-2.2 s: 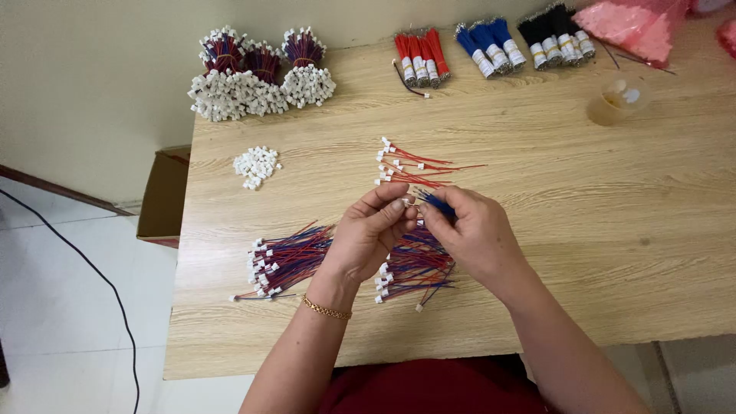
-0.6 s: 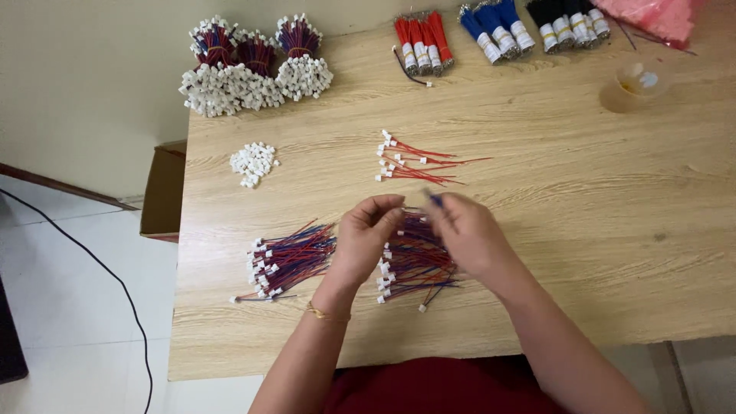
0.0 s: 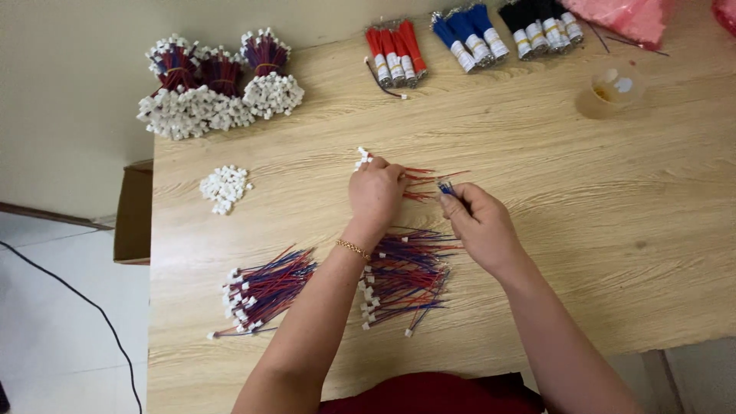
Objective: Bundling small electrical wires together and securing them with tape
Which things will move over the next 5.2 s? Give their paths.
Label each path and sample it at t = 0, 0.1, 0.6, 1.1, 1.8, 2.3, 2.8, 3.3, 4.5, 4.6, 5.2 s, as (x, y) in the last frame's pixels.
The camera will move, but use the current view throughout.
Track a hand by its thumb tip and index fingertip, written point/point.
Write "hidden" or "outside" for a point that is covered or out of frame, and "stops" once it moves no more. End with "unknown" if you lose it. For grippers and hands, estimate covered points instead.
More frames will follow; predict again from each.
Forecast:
bunch of blue wires: (450, 192) (448, 192) (437, 205) (433, 231) (427, 244) (425, 247) (424, 242) (416, 243) (427, 195) (424, 194) (407, 230)
red wire with white connector: (435, 177) (436, 177) (412, 196) (402, 238) (393, 249) (393, 253) (399, 253) (400, 253) hidden hidden hidden
red wire with white connector: hidden hidden hidden hidden hidden hidden hidden hidden (385, 190) (384, 188) (393, 233)
left hand: (405, 182)/(401, 174) (407, 181)/(402, 175) (403, 197)/(406, 188) (397, 232)/(401, 225) (385, 240)/(388, 224) (380, 237)/(385, 225) (385, 240)/(391, 229) (390, 241)/(394, 232) (363, 173)/(356, 172) (365, 171)/(357, 171) (385, 233)/(385, 219)
right hand: (444, 197)/(443, 210) (443, 196)/(438, 206) (433, 210)/(427, 212) (419, 237)/(416, 238) (408, 246)/(413, 240) (406, 247)/(410, 244) (407, 244)/(416, 244) (405, 247)/(412, 250) (434, 193)/(430, 203) (430, 195)/(426, 208) (409, 235)/(408, 239)

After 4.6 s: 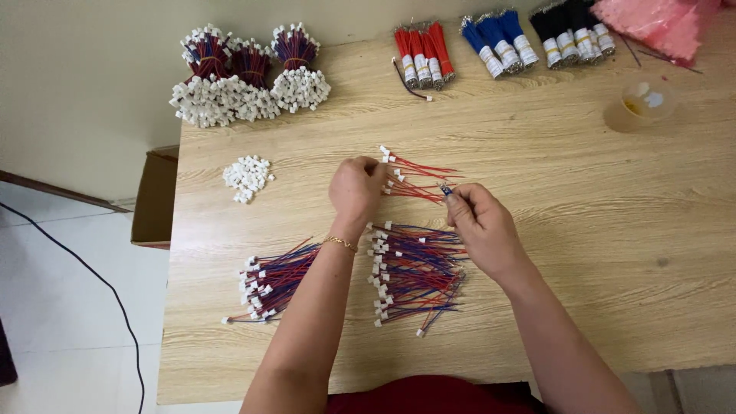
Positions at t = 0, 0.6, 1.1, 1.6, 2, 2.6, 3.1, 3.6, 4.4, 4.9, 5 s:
bunch of blue wires: (449, 193) (432, 226) (454, 238) (454, 238) (447, 239) (432, 240) (472, 191) (446, 197) (445, 239) stops
red wire with white connector: (405, 186) (418, 228) (423, 238) (420, 239) (417, 239) (414, 239) (423, 230) hidden hidden hidden hidden
red wire with white connector: hidden hidden hidden hidden hidden (404, 190) (404, 190) (406, 186) (423, 238) (414, 236) (415, 237)
left hand: (387, 168)/(379, 167) (410, 227)/(410, 214) (414, 234)/(416, 226) (406, 232)/(414, 223) (399, 228)/(407, 219) (401, 235)/(405, 224) (371, 184)/(365, 174) (382, 177)/(379, 168) (416, 238)/(418, 233) (400, 232)/(407, 223) (401, 233)/(407, 224)
right hand: (455, 194)/(449, 207) (435, 231)/(433, 235) (433, 243)/(431, 232) (430, 241)/(434, 240) (428, 243)/(436, 243) (417, 244)/(427, 246) (472, 193)/(457, 195) (441, 198)/(438, 211) (427, 243)/(426, 236) stops

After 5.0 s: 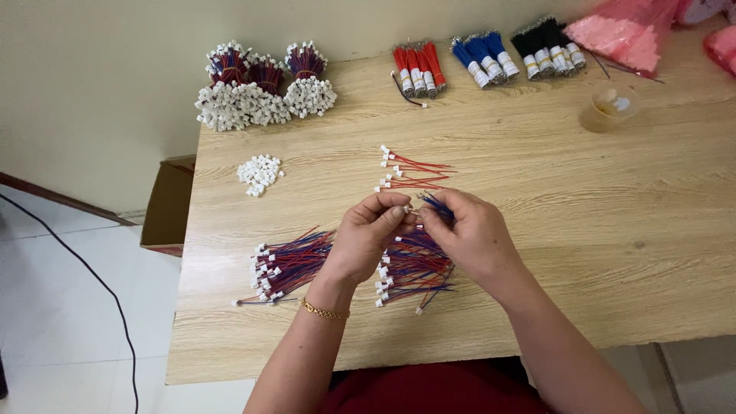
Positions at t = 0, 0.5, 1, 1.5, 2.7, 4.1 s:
bunch of blue wires: (438, 206) (437, 206) (428, 215) (459, 176) (445, 207) (434, 210)
red wire with white connector: hidden hidden (408, 182) (406, 180) (421, 208) (413, 208)
left hand: (402, 208)/(407, 201) (401, 211)/(407, 204) (404, 219)/(407, 213) (379, 184)/(375, 175) (414, 207)/(415, 202) (401, 208)/(406, 200)
right hand: (423, 211)/(427, 208) (424, 212)/(428, 210) (416, 215)/(419, 216) (457, 176)/(444, 185) (428, 208)/(427, 213) (419, 212)/(425, 211)

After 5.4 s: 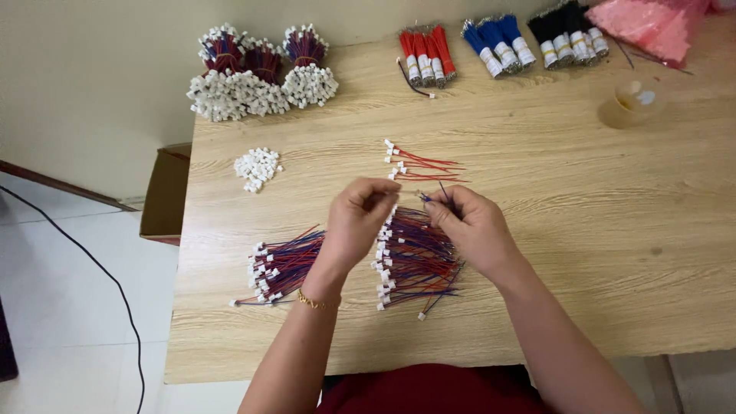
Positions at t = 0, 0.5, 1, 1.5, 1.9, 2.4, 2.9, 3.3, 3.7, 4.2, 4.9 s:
bunch of blue wires: (443, 201) (450, 214) (439, 217) (437, 216) (432, 217) (462, 187) (458, 182) (463, 186) (467, 196) (450, 218) (436, 221)
red wire with white connector: (412, 194) (420, 215) (414, 218) (412, 218) (415, 214) (423, 209) hidden hidden hidden hidden hidden
red wire with white connector: hidden hidden hidden hidden (424, 177) (424, 177) (424, 177) (425, 176) (423, 182) (419, 219) (417, 222)
left hand: (395, 197)/(398, 188) (410, 216)/(412, 210) (403, 219)/(404, 203) (401, 217)/(404, 203) (405, 217)/(408, 207) (384, 206)/(388, 198) (408, 173)/(403, 163) (404, 173)/(402, 168) (403, 174)/(401, 168) (402, 215)/(404, 205) (406, 221)/(408, 212)
right hand: (429, 205)/(429, 205) (429, 218)/(428, 214) (425, 218)/(429, 210) (423, 219)/(430, 214) (418, 219)/(425, 216) (454, 185)/(442, 189) (450, 182)/(449, 184) (448, 187)/(448, 184) (448, 198)/(449, 195) (433, 220)/(436, 219) (426, 226)/(430, 227)

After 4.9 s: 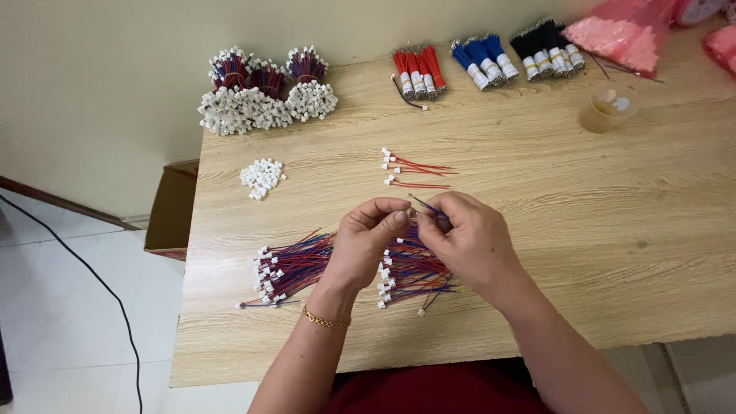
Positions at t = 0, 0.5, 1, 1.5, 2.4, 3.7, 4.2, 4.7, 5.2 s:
bunch of blue wires: (431, 210) (450, 186) (445, 183) (440, 194) (438, 213) (430, 205) (438, 179) (435, 196) (437, 210)
red wire with white connector: (420, 185) (420, 185) (417, 182) (422, 176) (410, 210) (410, 200) hidden hidden hidden
red wire with white connector: hidden hidden (420, 181) (420, 181) (420, 181) (420, 181) (410, 184) (410, 194) (414, 207)
left hand: (404, 215)/(406, 206) (382, 206)/(386, 201) (396, 176)/(395, 172) (410, 183)/(410, 175) (394, 200)/(406, 200) (402, 197)/(407, 200) (391, 183)/(390, 177) (401, 197)/(397, 185) (400, 208)/(403, 199)
right hand: (422, 215)/(426, 216) (443, 184)/(436, 197) (442, 185)/(444, 191) (429, 195)/(430, 192) (422, 211)/(425, 213) (416, 204)/(416, 205) (437, 177)/(439, 183) (422, 190)/(421, 190) (420, 207)/(424, 210)

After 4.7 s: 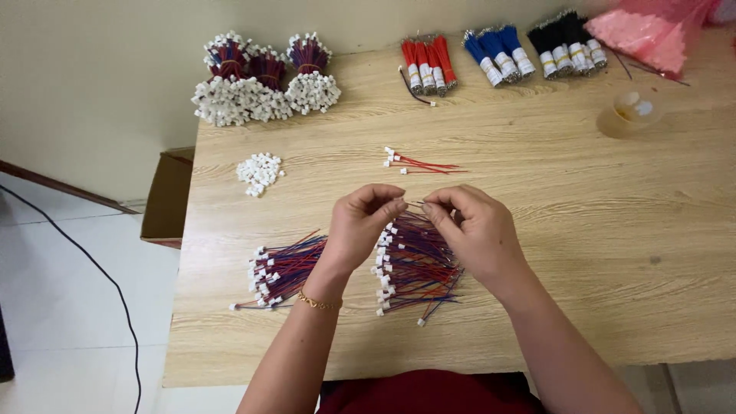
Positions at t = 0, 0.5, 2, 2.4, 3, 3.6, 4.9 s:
bunch of blue wires: (443, 210) (445, 228) hidden hidden hidden hidden hidden
red wire with white connector: (415, 205) (419, 222) (413, 211) hidden hidden hidden hidden
pile of red and blue wires with connectors: (416, 262) (416, 262) (416, 262) (423, 249) (415, 252) (403, 253) (403, 253)
left hand: (406, 205)/(401, 192) (404, 219)/(407, 209) (405, 220)/(405, 212) (439, 292)/(433, 239) (413, 296)/(383, 236) (406, 327)/(367, 276) (363, 278)/(335, 236)
right hand: (428, 203)/(428, 202) (426, 224)/(431, 227) (427, 220)/(427, 217) (557, 228)/(559, 225) (511, 250)/(514, 244) (507, 248)/(512, 233) (498, 262)/(513, 230)

